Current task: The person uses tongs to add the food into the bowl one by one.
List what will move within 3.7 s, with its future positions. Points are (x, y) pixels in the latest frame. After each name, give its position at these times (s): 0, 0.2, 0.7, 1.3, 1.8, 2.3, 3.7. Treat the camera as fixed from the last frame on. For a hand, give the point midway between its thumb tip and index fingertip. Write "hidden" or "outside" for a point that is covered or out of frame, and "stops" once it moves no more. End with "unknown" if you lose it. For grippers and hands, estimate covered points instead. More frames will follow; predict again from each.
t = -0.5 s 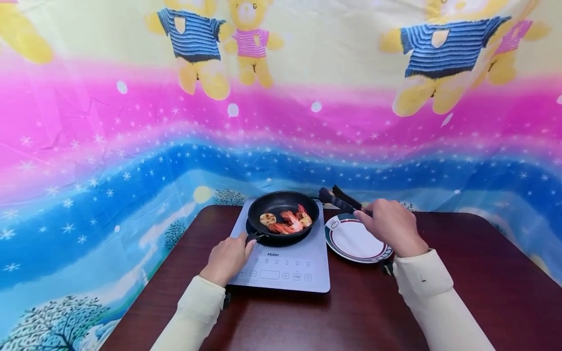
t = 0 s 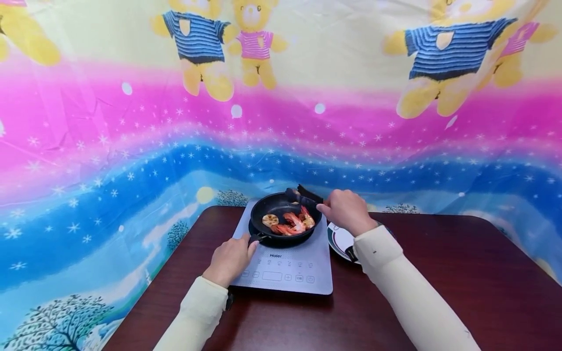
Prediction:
black kitchen tongs: (311, 199) (303, 201) (293, 206) (291, 209) (292, 209) (323, 199) (395, 252)
right hand: (326, 215) (318, 214) (306, 216) (303, 218) (306, 217) (343, 214) (421, 274)

